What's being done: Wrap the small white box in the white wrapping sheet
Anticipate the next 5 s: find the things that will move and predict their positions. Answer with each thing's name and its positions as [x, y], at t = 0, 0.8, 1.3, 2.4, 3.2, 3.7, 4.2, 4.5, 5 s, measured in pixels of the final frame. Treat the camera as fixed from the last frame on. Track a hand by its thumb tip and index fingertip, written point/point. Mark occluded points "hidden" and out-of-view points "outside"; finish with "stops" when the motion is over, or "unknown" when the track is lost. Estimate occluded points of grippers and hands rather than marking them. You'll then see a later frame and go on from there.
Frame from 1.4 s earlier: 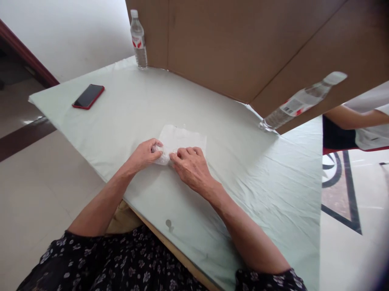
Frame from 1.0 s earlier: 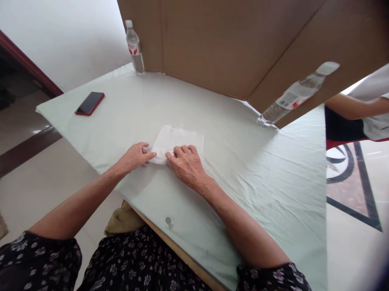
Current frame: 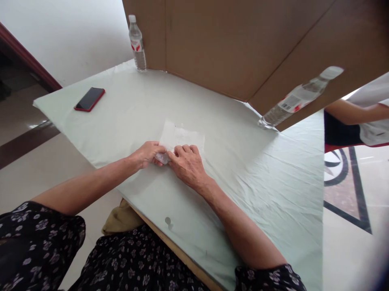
translucent white wrapping sheet: [182, 141] [184, 141] [186, 148] [181, 144] [180, 145] [181, 145] [178, 152] [177, 163] [179, 158]
left hand: [168, 151]/[167, 151] [171, 156]/[176, 156] [177, 156]/[179, 155] [177, 158]/[181, 152] [176, 157]/[180, 148] [176, 156]/[182, 152] [175, 155]/[167, 135] [173, 159]/[176, 152] [170, 163]/[178, 151]
right hand: [173, 157]/[170, 156] [184, 160]/[178, 161] [203, 156]/[207, 149] [181, 153]/[185, 139] [191, 145]/[194, 138] [178, 141]/[183, 140] [177, 147]/[174, 148] [179, 168]/[173, 156] [181, 160]/[177, 153]

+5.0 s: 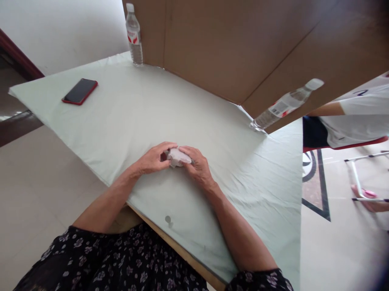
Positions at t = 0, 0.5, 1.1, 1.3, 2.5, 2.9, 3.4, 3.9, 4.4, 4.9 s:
left hand: [170, 162]/[178, 150] [176, 158]/[174, 161] [176, 165]/[181, 154] [176, 164]/[179, 156] [177, 163]/[180, 156] [174, 156]/[176, 153] [173, 152]/[174, 153] [164, 144]/[166, 145] [167, 168]/[177, 144] [168, 164]/[176, 140]
right hand: [182, 159]/[177, 152] [178, 162]/[177, 156] [185, 151]/[183, 154] [183, 151]/[181, 153] [178, 142]/[179, 137] [177, 148]/[176, 145] [179, 161]/[174, 160] [197, 150]/[198, 145] [175, 169]/[183, 142] [177, 165]/[184, 145]

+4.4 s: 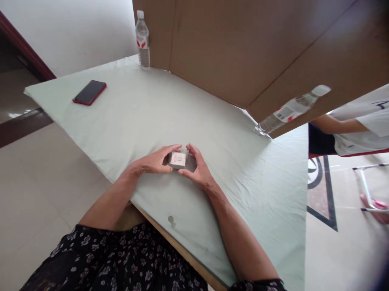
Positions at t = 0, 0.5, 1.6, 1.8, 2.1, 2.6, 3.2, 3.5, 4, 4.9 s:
small white box with red logo: [178, 160] [181, 159] [183, 161] [183, 165] [183, 165] [182, 165] [184, 157] [186, 155] [186, 155] [189, 154]
translucent white wrapping sheet: [178, 160] [181, 159] [183, 158] [186, 156] [186, 154] [183, 159] [188, 148] [186, 144] [182, 158] [182, 158]
left hand: [170, 169]/[181, 146] [172, 166]/[180, 142] [183, 167]/[182, 138] [185, 165]/[183, 141] [183, 157]/[184, 151] [177, 151]/[183, 145] [180, 153]/[177, 147] [162, 144]/[161, 146] [174, 152]/[175, 137] [176, 172]/[178, 144]
right hand: [178, 170]/[187, 145] [180, 166]/[188, 147] [193, 138]/[190, 140] [196, 132]/[194, 135] [196, 126]/[194, 129] [182, 150]/[187, 151] [200, 142]/[200, 146] [207, 141]/[207, 144] [198, 149]/[198, 144] [188, 159]/[188, 145]

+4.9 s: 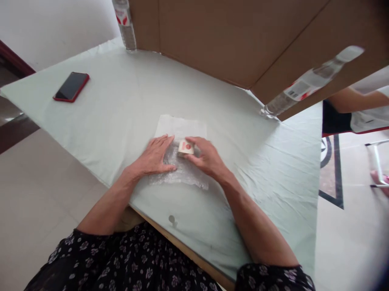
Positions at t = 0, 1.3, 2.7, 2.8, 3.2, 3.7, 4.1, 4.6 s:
small white box with red logo: [187, 148] [230, 150] [178, 151] stops
translucent white wrapping sheet: [180, 153] [180, 153] [180, 153] [180, 153] [180, 153] [179, 154] [180, 139] [181, 139]
left hand: [175, 167]/[175, 137] [167, 169]/[167, 142] [166, 169]/[164, 142] [166, 169]/[163, 142] [162, 175]/[163, 153] [165, 172]/[170, 172] [170, 148]/[171, 150] [166, 157]/[174, 145]
right hand: [187, 153]/[186, 137] [183, 178]/[184, 147] [181, 159]/[179, 139] [182, 158]/[179, 140] [181, 157]/[178, 140] [181, 158]/[180, 138] [187, 155]/[189, 147] [188, 148]/[192, 151]

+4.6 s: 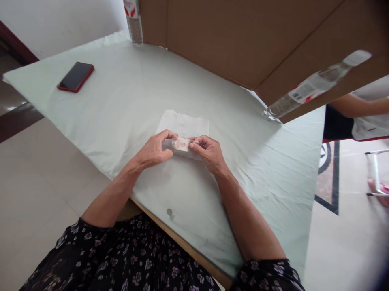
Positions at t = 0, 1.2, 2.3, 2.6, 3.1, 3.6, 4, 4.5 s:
small white box with red logo: [182, 145] [181, 149] hidden hidden hidden hidden [185, 152] [189, 150]
translucent white wrapping sheet: [183, 135] [183, 137] [181, 135] [182, 136] [187, 134] [191, 135] [190, 136] [192, 140]
left hand: [167, 152]/[176, 141] [180, 146]/[175, 146] [158, 143]/[151, 136] [167, 145]/[161, 143] [167, 142]/[163, 144] [172, 145]/[177, 146] [177, 150]/[180, 149] [178, 150]/[183, 149]
right hand: [189, 144]/[194, 147] [190, 144]/[193, 146] [176, 154]/[172, 147] [177, 153]/[172, 147] [177, 152]/[171, 146] [183, 156]/[177, 154] [197, 150]/[188, 148] [200, 148]/[211, 139]

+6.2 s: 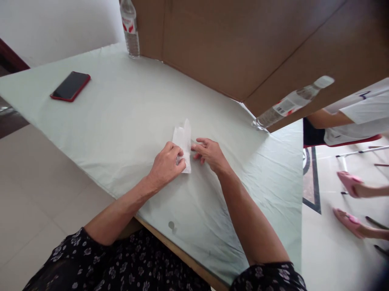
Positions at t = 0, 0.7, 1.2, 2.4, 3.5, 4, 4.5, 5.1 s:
translucent white wrapping sheet: [183, 146] [182, 146] [182, 153] [178, 161] [176, 160] stops
left hand: [179, 159]/[181, 158] [180, 158]/[187, 154] [179, 158]/[172, 140] [175, 154]/[170, 161] [177, 164]/[177, 143] [180, 161]/[181, 147] [178, 161]/[179, 155] [175, 147]/[174, 157]
right hand: [192, 144]/[194, 139] [182, 135]/[187, 138] [185, 147]/[184, 150] [180, 169]/[178, 151] [183, 159]/[179, 149] [182, 155]/[183, 143] [180, 150]/[178, 143] [179, 153]/[174, 153]

